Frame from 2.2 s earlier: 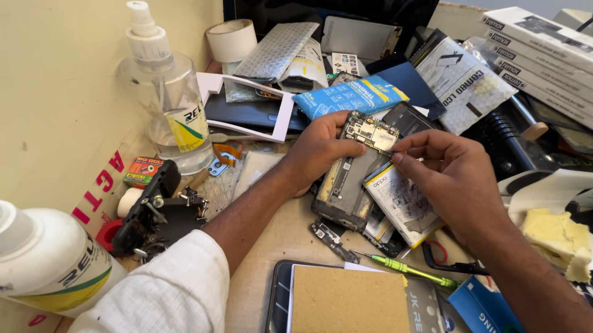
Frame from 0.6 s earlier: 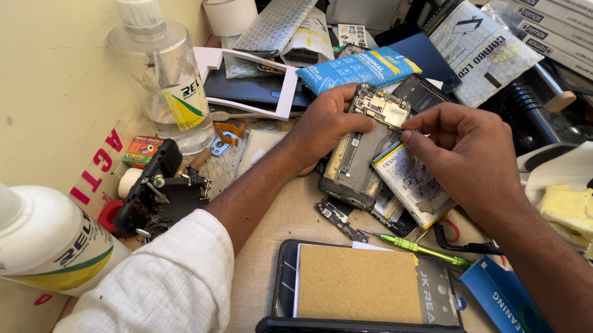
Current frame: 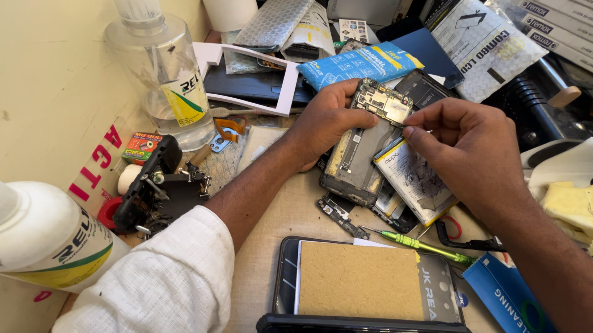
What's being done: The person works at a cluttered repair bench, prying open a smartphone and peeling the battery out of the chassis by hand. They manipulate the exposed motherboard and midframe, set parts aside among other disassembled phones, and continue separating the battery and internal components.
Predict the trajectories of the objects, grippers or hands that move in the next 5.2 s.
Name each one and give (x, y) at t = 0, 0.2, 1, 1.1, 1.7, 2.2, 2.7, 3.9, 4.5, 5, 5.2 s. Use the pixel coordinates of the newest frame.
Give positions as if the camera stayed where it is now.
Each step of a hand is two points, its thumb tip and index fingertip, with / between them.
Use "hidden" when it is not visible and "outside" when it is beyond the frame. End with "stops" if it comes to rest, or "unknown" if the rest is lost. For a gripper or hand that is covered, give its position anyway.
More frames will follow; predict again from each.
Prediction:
white and yellow Oppo battery: (417, 180) (417, 181) (417, 181) (417, 181) (417, 182) (418, 181) (416, 180) (425, 185) (438, 188) (437, 185) (438, 182)
left hand: (376, 118)/(385, 101) (374, 119)/(385, 101) (376, 119)/(386, 100) (374, 118)/(385, 100) (374, 119)/(384, 101) (376, 118)/(387, 98) (375, 118)/(386, 99) (375, 119)/(386, 101) (374, 119)/(385, 101) (374, 121)/(380, 75) (373, 123)/(376, 60)
right hand: (410, 135)/(410, 128) (410, 135)/(408, 128) (410, 135)/(410, 128) (410, 135)/(410, 129) (411, 134)/(409, 128) (411, 134)/(412, 128) (409, 134)/(409, 127) (413, 139)/(412, 134) (418, 145)/(419, 135) (414, 141)/(417, 129) (419, 130)/(423, 121)

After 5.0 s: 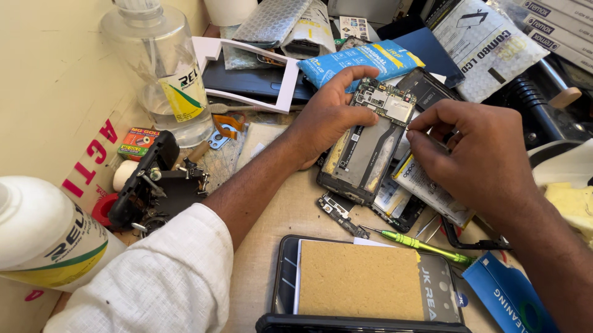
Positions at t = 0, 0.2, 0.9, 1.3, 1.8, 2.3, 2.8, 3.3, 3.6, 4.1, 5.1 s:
opened phone chassis with motherboard: (366, 142) (366, 141) (364, 151) (369, 151) stops
left hand: (374, 119)/(380, 73) (373, 121)/(376, 58) (375, 125)/(395, 103) (377, 123)/(398, 99) (382, 119)/(400, 96) (384, 116)/(400, 95) (385, 116)/(400, 95) (385, 115)/(399, 96) stops
right hand: (413, 140)/(417, 127) (418, 129)/(423, 120) (409, 138)/(412, 126) (412, 134)/(414, 123) (404, 137)/(406, 126) (406, 134)/(406, 123) (405, 136)/(405, 125) (404, 135)/(408, 124) (407, 137)/(413, 125) stops

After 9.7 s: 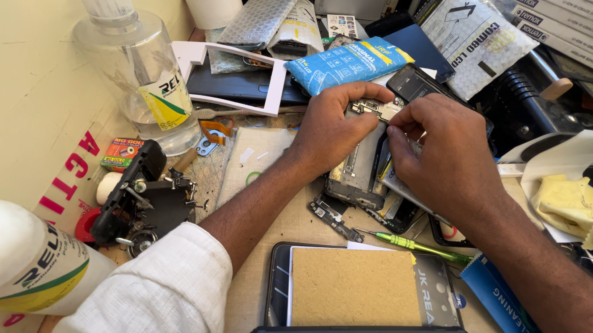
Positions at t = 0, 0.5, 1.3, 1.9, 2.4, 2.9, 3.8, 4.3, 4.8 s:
opened phone chassis with motherboard: (362, 152) (363, 151) (363, 152) (365, 152) (364, 151) (365, 153) (360, 154) (345, 154) (351, 158)
left hand: (372, 118)/(387, 98) (373, 117)/(389, 99) (370, 118)/(388, 98) (371, 117)/(389, 97) (371, 118)/(389, 98) (373, 119)/(389, 100) (387, 125)/(389, 99) (374, 127)/(379, 106) (367, 129)/(378, 107)

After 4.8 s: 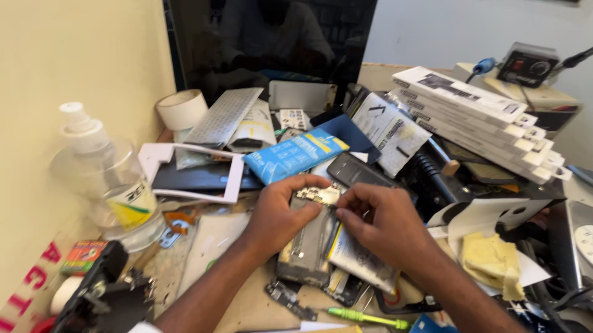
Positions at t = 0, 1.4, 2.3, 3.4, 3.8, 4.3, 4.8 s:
white and yellow Oppo battery: (365, 256) (369, 252) (367, 251) (370, 257) (368, 259) (353, 253) (340, 247)
left hand: (319, 206)/(327, 185) (320, 201)/(331, 181) (319, 203)/(330, 184) (333, 202)/(332, 186) (332, 204)/(331, 186) (323, 209)/(325, 189) (324, 214)/(324, 172)
right hand: (340, 215)/(342, 208) (341, 213)/(346, 206) (347, 206)/(349, 201) (342, 217)/(344, 209) (343, 220)/(341, 208) (323, 241)/(331, 221) (318, 252)/(348, 228)

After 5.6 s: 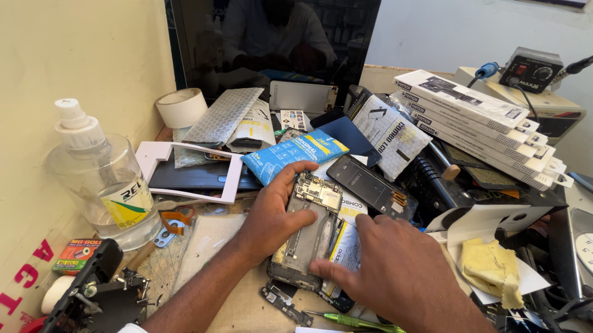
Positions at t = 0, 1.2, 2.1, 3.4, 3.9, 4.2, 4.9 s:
opened phone chassis with motherboard: (304, 231) (307, 229) (302, 218) (304, 220) (307, 222) (307, 220) (309, 215)
white and yellow Oppo battery: (350, 252) (354, 254) (372, 279) stops
black phone back cover: (372, 190) (372, 190) (367, 187) (372, 189) (357, 207) (344, 209) (330, 202)
left hand: (313, 216)/(318, 168) (314, 213)/(313, 162) (307, 204)/(299, 155) (308, 206)/(308, 160) (325, 211)/(313, 155) (330, 215)/(310, 148) (328, 206)/(301, 140)
right hand: (318, 266)/(371, 249) (336, 273)/(362, 215) (368, 219)/(377, 196) (402, 176)/(399, 175) (383, 190)/(377, 184) (364, 197)/(362, 164) (340, 210)/(345, 162)

